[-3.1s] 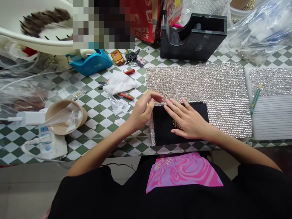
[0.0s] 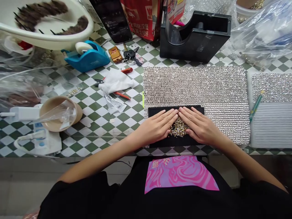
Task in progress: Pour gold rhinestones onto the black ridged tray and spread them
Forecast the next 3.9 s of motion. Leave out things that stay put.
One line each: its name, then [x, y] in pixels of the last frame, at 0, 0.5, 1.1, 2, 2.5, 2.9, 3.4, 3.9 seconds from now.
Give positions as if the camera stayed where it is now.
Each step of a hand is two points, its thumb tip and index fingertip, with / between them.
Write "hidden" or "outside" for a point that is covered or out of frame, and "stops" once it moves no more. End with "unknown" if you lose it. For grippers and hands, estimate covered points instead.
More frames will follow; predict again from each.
left hand: [168, 129]/[178, 116] [168, 124]/[175, 121] [170, 140]/[181, 128] [164, 139]/[173, 130] [172, 132]/[174, 131] [158, 133]/[161, 118] [156, 143]/[151, 120] [149, 138]/[150, 121]
right hand: [186, 129]/[179, 114] [189, 129]/[184, 122] [186, 146]/[180, 127] [195, 141]/[188, 130] [189, 130]/[184, 123] [169, 133]/[176, 111] [162, 134]/[170, 112] [160, 129]/[156, 118]

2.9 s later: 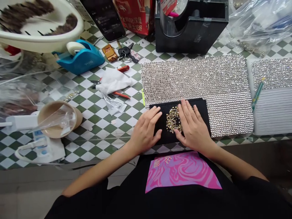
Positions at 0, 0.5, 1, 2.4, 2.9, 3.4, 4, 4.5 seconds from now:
pile of gold rhinestones: [177, 120] [183, 119] [184, 116] [182, 119] stops
left hand: [161, 129]/[163, 114] [160, 140]/[154, 117] [153, 135]/[153, 118] [135, 122]/[130, 111] [134, 123]/[130, 112] [138, 123]/[139, 114] [140, 124]/[144, 114] [140, 122]/[140, 112]
right hand: [173, 129]/[178, 106] [165, 130]/[172, 108] [163, 125]/[159, 114] [197, 111]/[188, 104] [201, 111]/[194, 103] [202, 113]/[190, 112] [199, 110]/[190, 110] [200, 111]/[191, 110]

